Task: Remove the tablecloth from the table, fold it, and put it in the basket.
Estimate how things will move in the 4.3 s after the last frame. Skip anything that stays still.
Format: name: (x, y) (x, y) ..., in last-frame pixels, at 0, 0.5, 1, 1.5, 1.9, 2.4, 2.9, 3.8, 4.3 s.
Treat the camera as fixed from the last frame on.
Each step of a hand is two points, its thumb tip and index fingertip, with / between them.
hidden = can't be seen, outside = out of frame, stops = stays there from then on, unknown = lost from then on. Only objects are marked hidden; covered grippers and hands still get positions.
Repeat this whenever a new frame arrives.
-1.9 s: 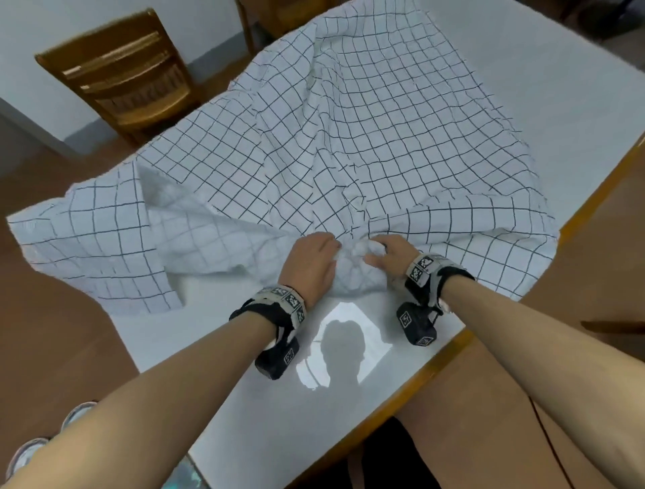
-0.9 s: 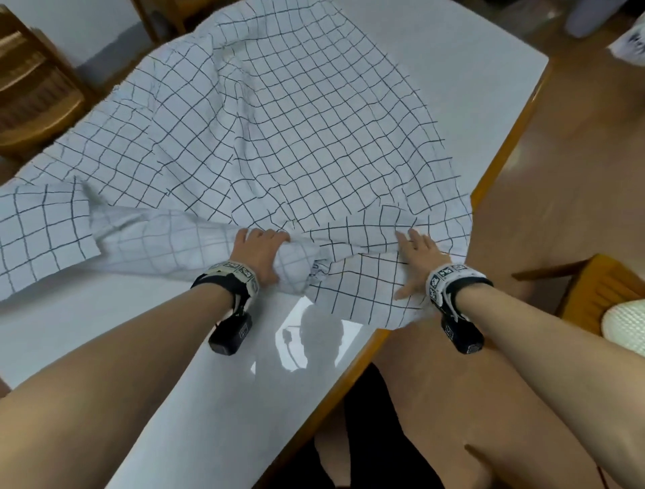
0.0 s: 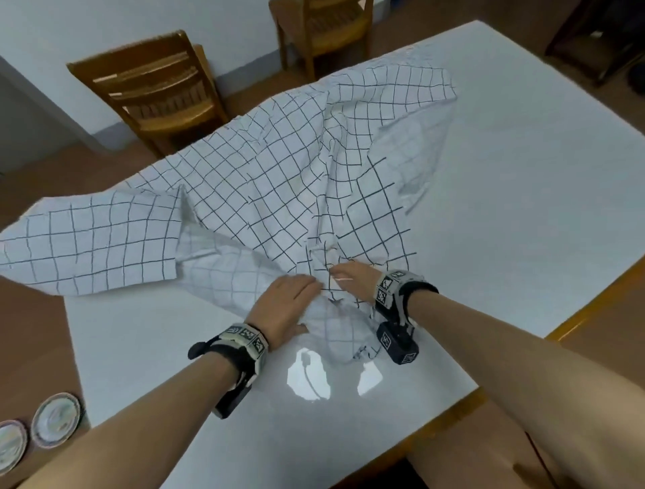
black-and-white checked tablecloth: (277, 202) (279, 202) (276, 209) (281, 199) (276, 208) (269, 208) (289, 218) (293, 211) (289, 209)
left hand: (307, 331)/(321, 284) (326, 310)/(330, 286) (320, 291)/(323, 271) (343, 273)/(338, 268) (355, 272)/(345, 265) (302, 297)/(333, 263) (343, 298)/(340, 288) (299, 282)/(328, 241) (323, 279)/(324, 260)
right hand: (342, 281)/(333, 276) (344, 305)/(351, 278) (374, 295)/(384, 296) (398, 265)/(411, 258) (381, 325)/(378, 264) (379, 290)/(378, 284) (403, 303)/(396, 271) (375, 291)/(382, 238) (386, 299)/(365, 250)

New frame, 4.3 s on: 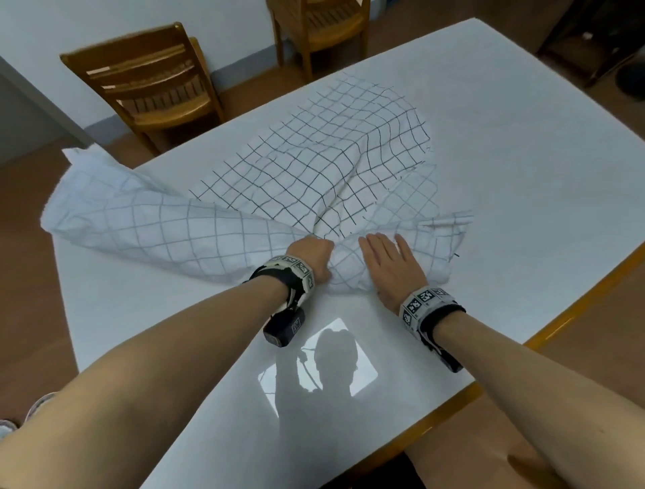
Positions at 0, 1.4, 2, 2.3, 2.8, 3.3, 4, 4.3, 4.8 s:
black-and-white checked tablecloth: (292, 202) (313, 232) (303, 213) (307, 214) (326, 233) (330, 262) (339, 266) (335, 283) (328, 270)
left hand: (327, 272)/(327, 253) (307, 277)/(306, 263) (313, 274)/(309, 234) (299, 287)/(307, 240) (324, 277)/(319, 270) (320, 295)/(323, 266) (322, 290)/(317, 278) (317, 299)/(314, 293) (319, 310)/(317, 269)
right hand: (389, 291)/(368, 243) (394, 308)/(378, 255) (362, 269)/(364, 247) (361, 268)/(376, 256) (375, 282)/(381, 230) (379, 290)/(380, 286) (394, 302)/(396, 241) (397, 303)/(380, 265) (390, 254)/(392, 234)

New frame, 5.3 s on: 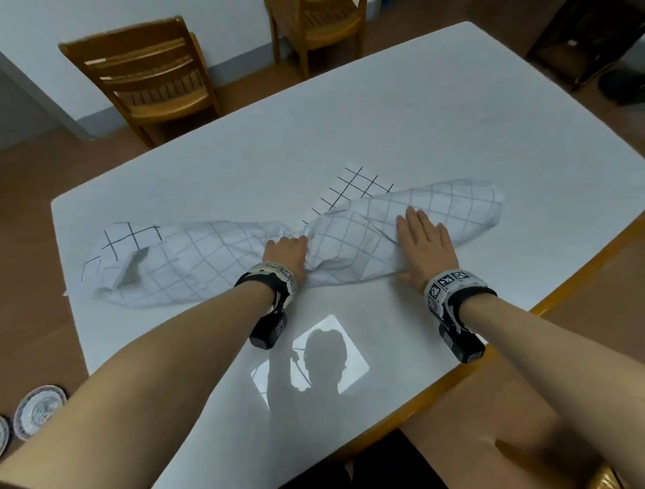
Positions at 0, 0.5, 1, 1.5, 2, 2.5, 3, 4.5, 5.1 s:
black-and-white checked tablecloth: (328, 247) (323, 245) (325, 244) (313, 269) (316, 271) (295, 281) (291, 274) (263, 231) (247, 216)
left hand: (315, 266)/(303, 243) (298, 254)/(289, 245) (294, 257)/(283, 249) (279, 263)/(230, 255) (288, 288)/(293, 277) (268, 303)/(283, 298) (276, 277)/(246, 283) (261, 273)/(239, 245) (220, 236)/(204, 228)
right hand: (407, 267)/(405, 216) (396, 240)/(385, 200) (374, 213)/(375, 217) (367, 227)/(373, 235) (351, 245)/(343, 252) (319, 268)/(275, 259) (312, 260)/(306, 260) (284, 237)/(265, 210) (265, 240)/(235, 187)

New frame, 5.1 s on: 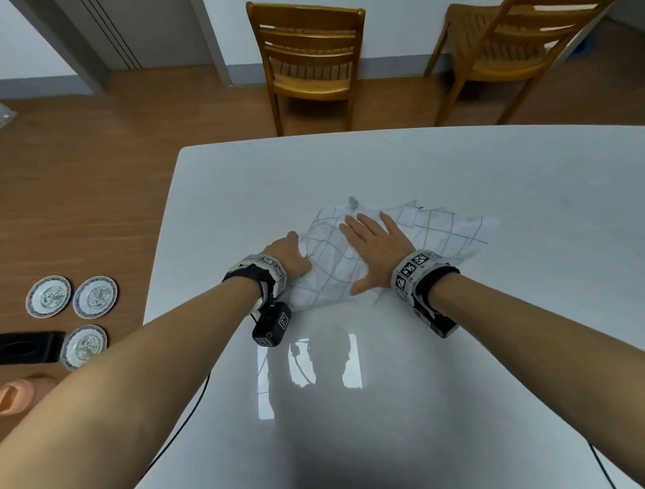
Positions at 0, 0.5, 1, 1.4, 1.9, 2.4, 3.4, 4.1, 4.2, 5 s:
black-and-white checked tablecloth: (343, 257) (328, 254) (359, 304) (425, 375) (462, 403) (540, 486) outside outside outside outside
left hand: (308, 264)/(297, 245) (304, 271)/(288, 237) (323, 303)/(341, 271) (391, 362)/(428, 340) (421, 382)/(461, 362) (528, 470)/(577, 454) outside outside outside outside
right hand: (350, 291)/(345, 224) (344, 285)/(325, 224) (364, 343)/(375, 282) (439, 436)/(461, 357) (481, 465)/(501, 387) outside outside outside outside outside

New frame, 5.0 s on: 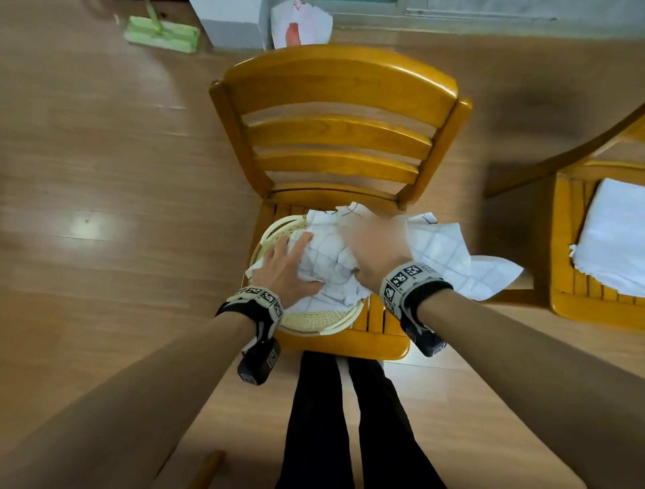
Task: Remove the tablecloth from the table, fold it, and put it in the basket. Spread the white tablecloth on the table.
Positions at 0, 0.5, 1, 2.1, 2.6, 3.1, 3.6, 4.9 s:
black-and-white checked tablecloth: (348, 254) (355, 248) (312, 264) (340, 199) (339, 194) (343, 188) (343, 188) hidden
cream woven basket: (307, 308) (307, 308) (305, 321) (320, 255) (320, 240) (308, 188) (308, 188) hidden
left hand: (323, 285)/(309, 235) (313, 281)/(301, 240) (246, 278)/(246, 259) (284, 235)/(276, 224) (286, 244)/(280, 223) (458, 337)/(442, 289) outside (630, 228)/(621, 213)
right hand: (352, 269)/(344, 227) (400, 270)/(399, 218) (334, 284)/(305, 251) (340, 228)/(338, 206) (378, 258)/(375, 218) (573, 390)/(592, 347) outside outside

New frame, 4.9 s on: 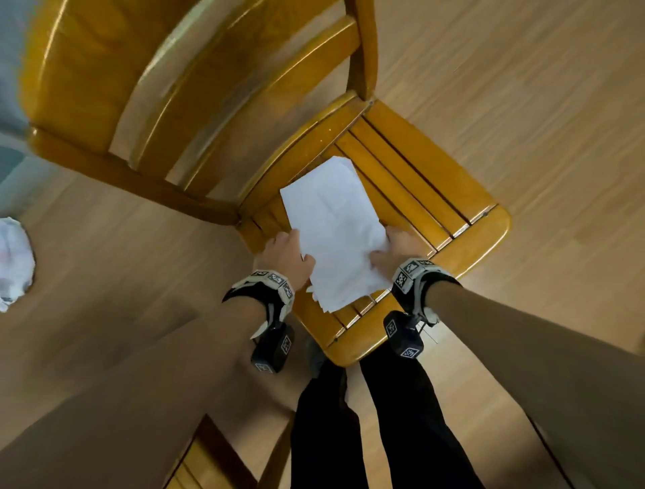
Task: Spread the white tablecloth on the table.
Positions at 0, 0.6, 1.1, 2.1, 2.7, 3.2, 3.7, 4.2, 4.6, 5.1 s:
plain white tablecloth: (336, 232) (478, 270) outside outside outside outside outside outside outside outside
left hand: (307, 252)/(296, 232) (427, 300)/(457, 233) outside unknown
right hand: (374, 255)/(382, 246) (577, 358)/(567, 329) unknown

